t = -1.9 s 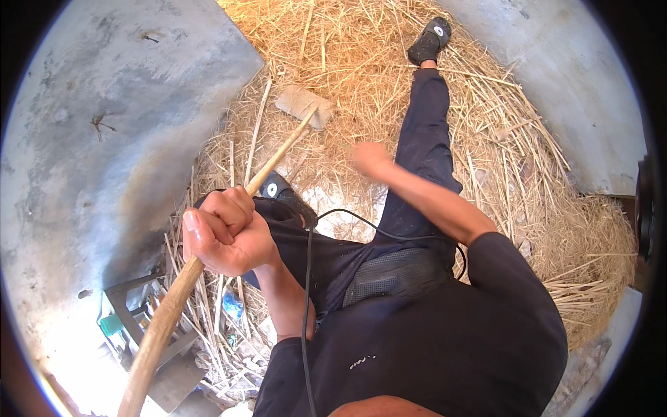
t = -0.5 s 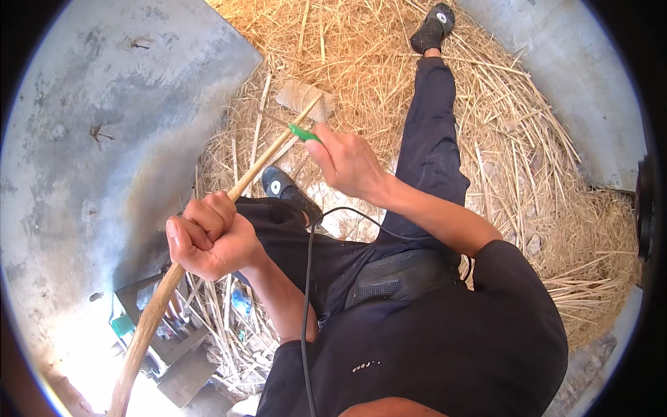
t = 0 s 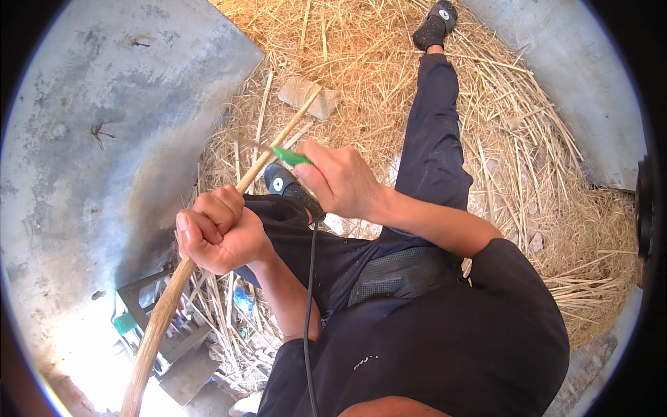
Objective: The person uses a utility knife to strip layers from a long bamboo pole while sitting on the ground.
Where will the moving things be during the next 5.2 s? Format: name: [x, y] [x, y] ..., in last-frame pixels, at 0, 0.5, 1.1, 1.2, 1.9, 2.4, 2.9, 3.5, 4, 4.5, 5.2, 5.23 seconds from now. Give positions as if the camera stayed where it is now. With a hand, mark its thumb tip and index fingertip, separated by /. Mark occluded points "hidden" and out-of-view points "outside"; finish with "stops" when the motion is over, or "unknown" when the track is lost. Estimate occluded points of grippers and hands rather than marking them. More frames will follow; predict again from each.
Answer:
long bamboo pole: [246, 181] [244, 192] [252, 190] [254, 187] [247, 179] [247, 185] [234, 183] [245, 177] [236, 174] [219, 184] [232, 185] [231, 183]
green utility knife: [288, 156] [287, 172] [288, 168] [303, 148] [292, 124] [298, 131] [283, 122] [310, 128] [302, 123] [284, 130] [309, 135] [306, 131]
left hand: [180, 219]/[211, 237] [167, 228]/[206, 250] [177, 227]/[215, 251] [176, 225]/[214, 250] [171, 215]/[213, 237] [161, 223]/[207, 242] [141, 212]/[192, 246] [144, 197]/[199, 225] [137, 193]/[186, 223] [134, 204]/[182, 234] [134, 215]/[186, 243] [134, 213]/[186, 242]
right hand: [300, 168]/[310, 165] [304, 178]/[312, 173] [306, 170]/[313, 166] [321, 151]/[327, 154] [301, 135]/[314, 144] [310, 141]/[318, 138] [295, 135]/[301, 135] [312, 131]/[322, 133] [308, 123]/[321, 134] [311, 144]/[311, 140] [313, 139]/[321, 142] [313, 138]/[321, 142]

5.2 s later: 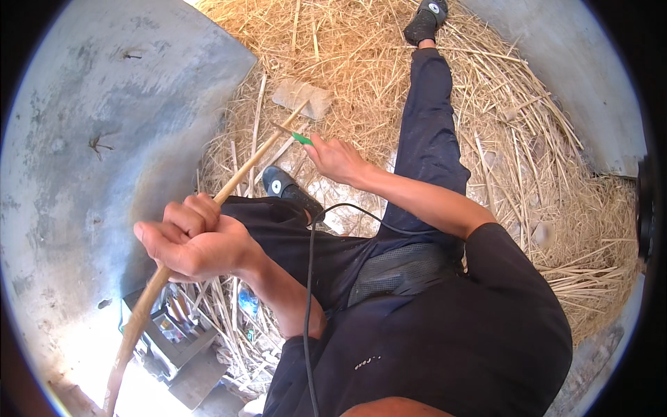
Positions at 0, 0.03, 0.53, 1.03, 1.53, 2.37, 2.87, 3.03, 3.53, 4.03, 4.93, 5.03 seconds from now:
long bamboo pole: [223, 195] [221, 193] [206, 207] [207, 201] [201, 201] [206, 202] [204, 203] [205, 205] [209, 205] [203, 207] stops
green utility knife: [301, 139] [298, 135] [296, 136] [301, 142] [339, 135] [286, 139] [323, 137] [303, 152] [298, 141] [277, 132] [311, 128] [307, 129]
left hand: [133, 228]/[183, 252] [132, 227]/[182, 251] [118, 240]/[166, 265] [121, 233]/[170, 263] [111, 229]/[157, 257] [116, 229]/[165, 257] [120, 234]/[166, 263] [117, 239]/[168, 262] [118, 239]/[169, 263] [119, 244]/[171, 264] [118, 237]/[166, 261] [112, 234]/[158, 256]
right hand: [305, 142]/[314, 145] [305, 142]/[314, 145] [303, 148]/[310, 149] [308, 150]/[320, 150] [339, 141]/[345, 143] [303, 150]/[307, 147] [321, 132]/[318, 150] [304, 143]/[307, 163] [302, 147]/[315, 146] [283, 146]/[297, 149] [314, 134]/[327, 143] [314, 131]/[322, 144]

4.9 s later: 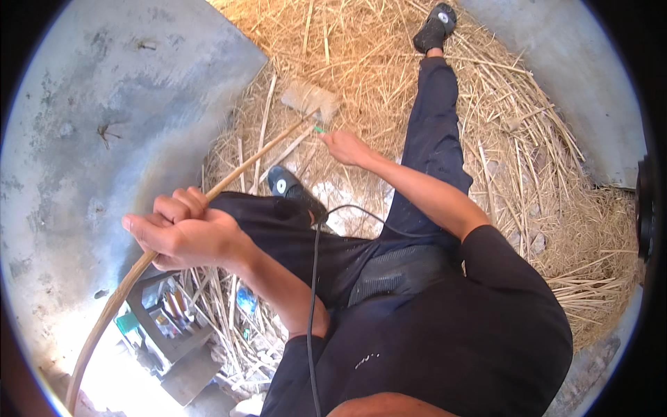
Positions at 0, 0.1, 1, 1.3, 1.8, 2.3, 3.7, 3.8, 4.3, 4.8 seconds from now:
long bamboo pole: [214, 192] [211, 192] [196, 150] [192, 108] [212, 87] [206, 83] [219, 84] [223, 84] [209, 88] [214, 87]
green utility knife: [319, 130] [315, 131] [313, 122] [306, 107] [320, 116] [318, 111] [328, 103] [321, 76] [326, 116] [327, 113]
left hand: [127, 219]/[174, 246] [121, 216]/[167, 240] [110, 150]/[142, 187] [115, 85]/[130, 125] [136, 49]/[156, 84] [127, 49]/[145, 75] [135, 38]/[167, 54] [151, 35]/[178, 62] [123, 48]/[157, 63] [112, 26]/[160, 43]
right hand: [322, 136]/[334, 146] [322, 134]/[329, 147] [319, 124]/[316, 131] [317, 115]/[321, 117] [331, 126]/[335, 129] [322, 121]/[327, 119] [329, 101]/[326, 115] [324, 87]/[324, 99] [330, 117]/[331, 126] [334, 113]/[334, 118]

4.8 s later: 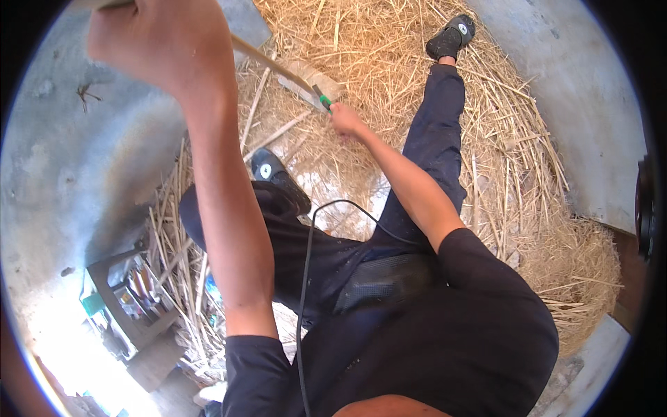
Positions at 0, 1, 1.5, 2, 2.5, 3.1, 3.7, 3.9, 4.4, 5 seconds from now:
long bamboo pole: [241, 46] [235, 51] [217, 47] [234, 36] [202, 37] [197, 43] [211, 39] [211, 37] [194, 50] [200, 53]
green utility knife: [324, 101] [327, 78] [322, 92] [328, 101] [326, 137] [335, 94] [315, 88] [317, 74] [319, 138] [326, 73]
right hand: [332, 103]/[330, 108] [332, 90]/[332, 93] [326, 103]/[330, 106] [330, 116]/[331, 123] [330, 143]/[336, 152] [342, 102]/[341, 109] [330, 99]/[327, 111] [328, 97]/[330, 77] [334, 155]/[328, 159] [338, 100]/[328, 103]

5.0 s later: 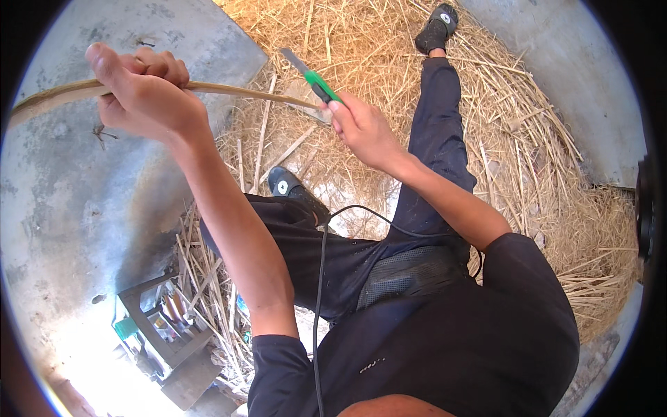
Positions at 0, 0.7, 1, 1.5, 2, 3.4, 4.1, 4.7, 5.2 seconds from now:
long bamboo pole: [198, 87] [103, 149] [112, 142] [142, 214] [163, 283] [166, 292] [154, 289] [182, 291] [186, 302]
green utility knife: [318, 84] [309, 134] [318, 140] [346, 152] [310, 145] [311, 156] [295, 174] [325, 157] [320, 170]
left hand: [94, 54]/[137, 86] [77, 117]/[143, 124] [98, 103]/[159, 117] [119, 187]/[187, 179] [143, 280]/[202, 251] [147, 289]/[198, 254] [125, 255]/[178, 269] [145, 258]/[201, 263] [157, 256]/[211, 269]
right hand: [333, 107]/[325, 111] [326, 152]/[325, 145] [332, 158]/[335, 153] [351, 156]/[358, 154] [325, 162]/[329, 154] [330, 174]/[332, 168] [316, 193]/[321, 182] [341, 174]/[346, 172] [339, 180]/[347, 182]

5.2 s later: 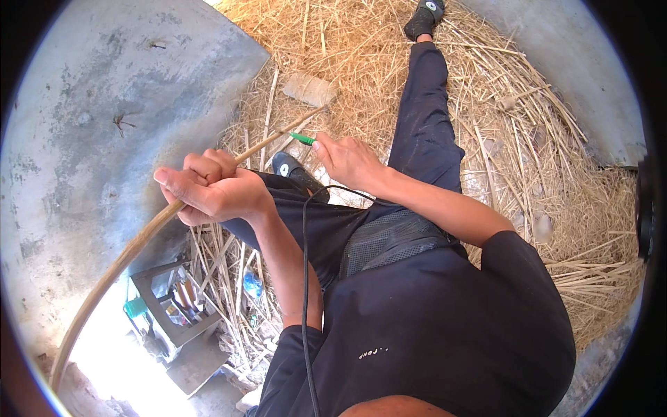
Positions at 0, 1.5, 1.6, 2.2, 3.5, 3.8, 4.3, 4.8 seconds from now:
long bamboo pole: [171, 210] [191, 183] [192, 183] [173, 223] [163, 128] [152, 152] [177, 170] [214, 176]
green utility knife: [302, 139] [323, 119] [321, 114] [294, 130] [302, 89] [312, 88] [294, 100] [315, 114]
left hand: [157, 170]/[194, 189] [154, 210]/[189, 181] [154, 212]/[189, 182] [162, 208]/[194, 194] [180, 109]/[168, 116] [165, 128]/[151, 138] [205, 131]/[195, 145] [251, 124]/[243, 143]
right hand: [319, 146]/[328, 149] [333, 126]/[340, 136] [332, 123]/[338, 135] [311, 136]/[322, 145] [313, 96]/[319, 114] [325, 95]/[329, 115] [309, 112]/[318, 129] [320, 115]/[331, 126]

